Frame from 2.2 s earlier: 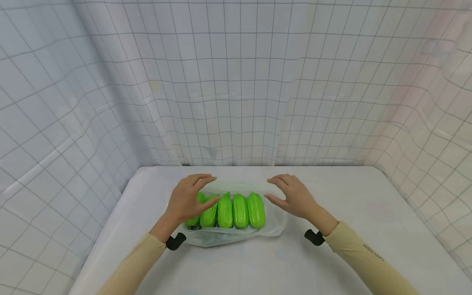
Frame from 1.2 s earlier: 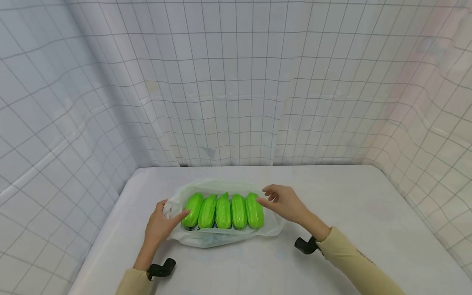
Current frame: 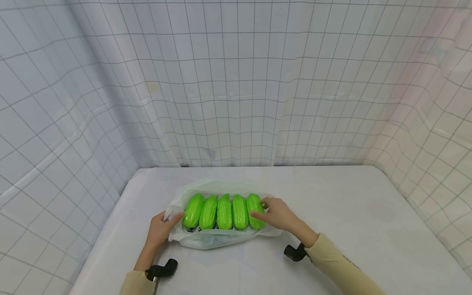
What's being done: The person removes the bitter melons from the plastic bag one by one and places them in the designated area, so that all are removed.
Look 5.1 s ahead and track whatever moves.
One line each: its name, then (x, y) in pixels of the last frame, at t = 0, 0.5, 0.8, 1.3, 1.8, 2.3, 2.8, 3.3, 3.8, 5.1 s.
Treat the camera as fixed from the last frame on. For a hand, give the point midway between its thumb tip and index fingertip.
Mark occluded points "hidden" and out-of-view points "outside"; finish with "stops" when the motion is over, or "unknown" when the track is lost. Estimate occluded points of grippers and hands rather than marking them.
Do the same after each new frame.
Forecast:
green bitter melon: (256, 211) (256, 211) (256, 211) (256, 211) (255, 212) (256, 211) (256, 213) (255, 212) (257, 211) (268, 198)
right hand: (247, 208) (248, 209) (249, 209) (248, 210) (248, 210) (248, 211) (248, 213) (248, 213) (250, 212) (261, 198)

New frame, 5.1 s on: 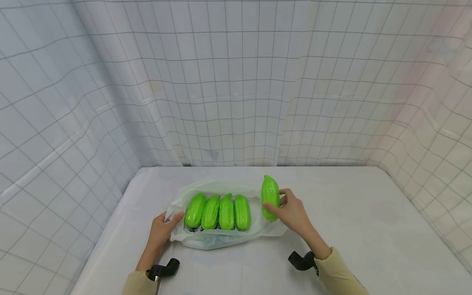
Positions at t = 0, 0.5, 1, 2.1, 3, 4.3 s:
green bitter melon: (271, 198) (280, 192) (292, 189) (301, 193) (302, 198) (300, 203)
right hand: (263, 198) (273, 191) (285, 188) (295, 190) (296, 196) (294, 200)

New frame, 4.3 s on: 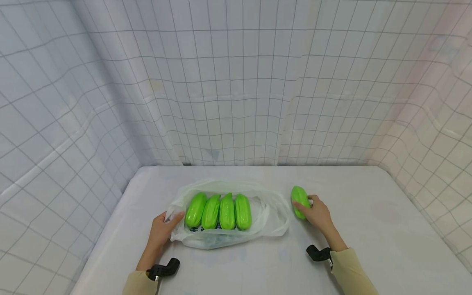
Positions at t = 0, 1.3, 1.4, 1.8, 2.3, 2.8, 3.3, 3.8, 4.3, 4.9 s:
right hand: (294, 200) (294, 202) (295, 202) (295, 204) (295, 205) (297, 201) (297, 196) (290, 189) (276, 190) (267, 193)

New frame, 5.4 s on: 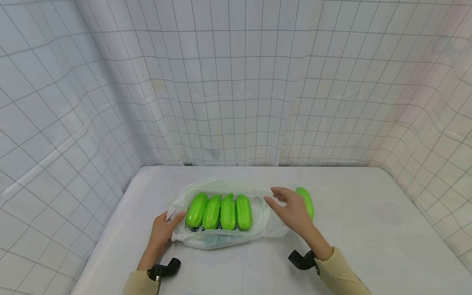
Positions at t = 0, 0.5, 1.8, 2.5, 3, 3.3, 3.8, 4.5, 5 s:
right hand: (260, 194) (255, 196) (245, 206) (240, 207) (235, 207) stops

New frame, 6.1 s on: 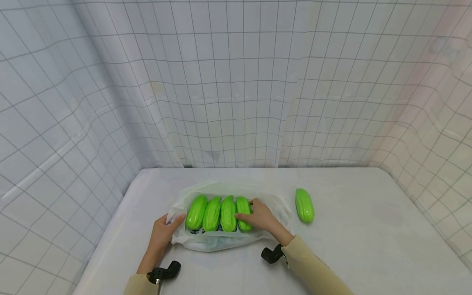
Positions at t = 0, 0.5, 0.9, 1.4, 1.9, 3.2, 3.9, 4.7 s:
green bitter melon: (244, 214) (244, 213) (244, 212) (244, 211) (245, 209) (250, 207) (258, 202) (272, 198)
right hand: (236, 209) (237, 208) (237, 208) (236, 205) (237, 204) (241, 202) (250, 198) (263, 194)

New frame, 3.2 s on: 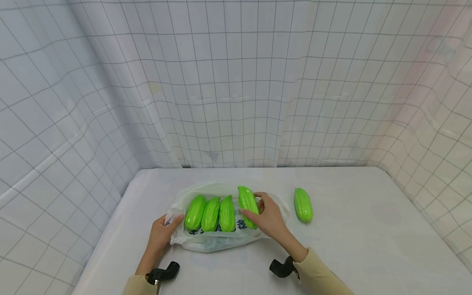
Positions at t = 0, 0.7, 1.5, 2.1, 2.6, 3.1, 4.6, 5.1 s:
green bitter melon: (249, 206) (257, 202) (270, 198) (279, 196) (288, 192) (296, 191) (318, 193) (322, 197)
right hand: (240, 202) (249, 198) (262, 194) (271, 191) (281, 188) (289, 188) (312, 190) (315, 193)

